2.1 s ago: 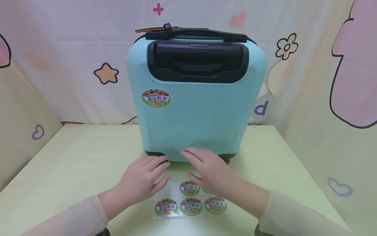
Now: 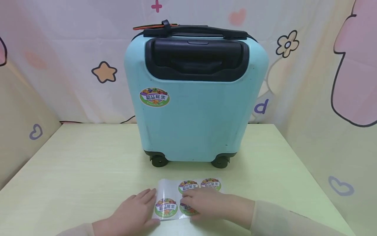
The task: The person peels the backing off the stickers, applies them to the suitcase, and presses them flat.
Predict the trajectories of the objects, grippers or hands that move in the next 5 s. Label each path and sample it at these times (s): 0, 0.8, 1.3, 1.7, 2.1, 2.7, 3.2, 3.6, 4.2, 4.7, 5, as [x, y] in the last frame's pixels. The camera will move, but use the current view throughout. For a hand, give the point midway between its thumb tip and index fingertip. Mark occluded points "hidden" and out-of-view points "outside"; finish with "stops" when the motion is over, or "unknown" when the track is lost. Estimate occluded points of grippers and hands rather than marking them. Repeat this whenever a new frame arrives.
oval fruit sticker: [166, 208] [169, 203] [171, 202] [174, 204] [175, 202] [174, 204] [174, 201] [174, 199] [177, 196] [178, 192] [181, 189]
oval fruit sticker: [190, 207] [189, 207] [191, 206] hidden hidden hidden hidden hidden [190, 204] [193, 202] [193, 200]
left hand: [163, 202] [169, 194] [171, 201] [173, 204] [173, 203] [174, 201] [174, 201] [173, 201] [169, 200] [167, 200] [165, 199]
right hand: [188, 205] [188, 205] [182, 202] [175, 207] [175, 205] [173, 203] [175, 202] [177, 198] [181, 192] [186, 187] [190, 183]

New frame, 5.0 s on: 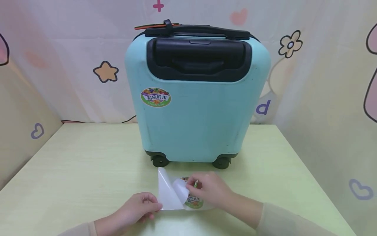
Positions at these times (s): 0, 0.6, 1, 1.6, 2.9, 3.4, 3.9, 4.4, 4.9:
oval fruit sticker: [181, 190] [189, 181] [190, 178] [188, 172] [191, 168] [189, 160] [189, 154] [188, 145] [193, 119]
left hand: [165, 200] [161, 199] [158, 200] [172, 171] [187, 166] [181, 160] [178, 156] [176, 150] [173, 136]
right hand: [191, 184] [198, 175] [199, 171] [197, 166] [188, 170] [200, 155] [202, 154] [203, 145] [208, 121]

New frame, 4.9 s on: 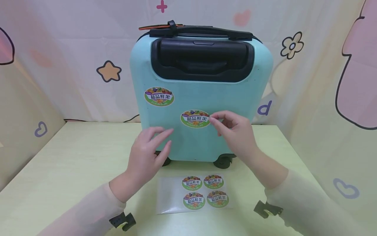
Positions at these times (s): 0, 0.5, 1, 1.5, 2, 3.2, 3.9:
oval fruit sticker: [196, 119] [195, 104] [195, 102] [195, 101] stops
left hand: [175, 135] [181, 122] [184, 117] [184, 113] unknown
right hand: [210, 121] [209, 107] [209, 105] stops

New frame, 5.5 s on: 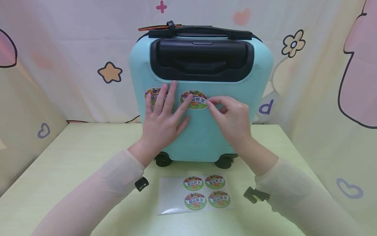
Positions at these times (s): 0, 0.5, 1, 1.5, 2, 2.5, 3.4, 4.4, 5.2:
left hand: [192, 108] [194, 114] [197, 106] [198, 118] [202, 105] [202, 113] unknown
right hand: [208, 104] [208, 104] [208, 103] [208, 103] [208, 103] [209, 103] [212, 105] [212, 108] [212, 114]

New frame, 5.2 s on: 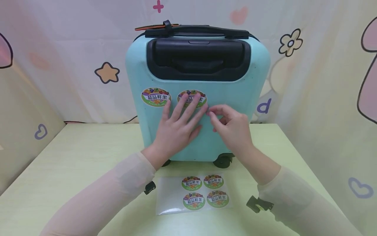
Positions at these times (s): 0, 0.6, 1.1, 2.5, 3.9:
left hand: [205, 117] [204, 126] [204, 137] [187, 176] [184, 196]
right hand: [209, 114] [209, 119] [207, 128] [198, 177] [196, 197]

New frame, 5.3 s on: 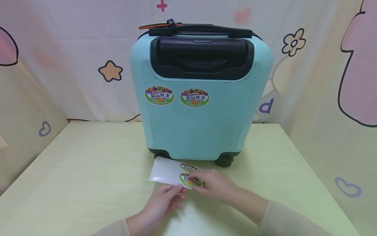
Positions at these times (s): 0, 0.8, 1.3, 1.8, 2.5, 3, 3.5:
white sticker backing sheet: [188, 174] [189, 182] [189, 181] [189, 182] [191, 179] [190, 186] [190, 186]
oval fruit sticker: [190, 181] [192, 186] [190, 184] [194, 180] [198, 170] [197, 174] [191, 175]
left hand: [187, 182] [189, 183] [189, 184] [188, 187] [187, 191] [187, 192] [186, 175]
right hand: [191, 179] [190, 185] [190, 183] [193, 175] [201, 163] [201, 164] [195, 170]

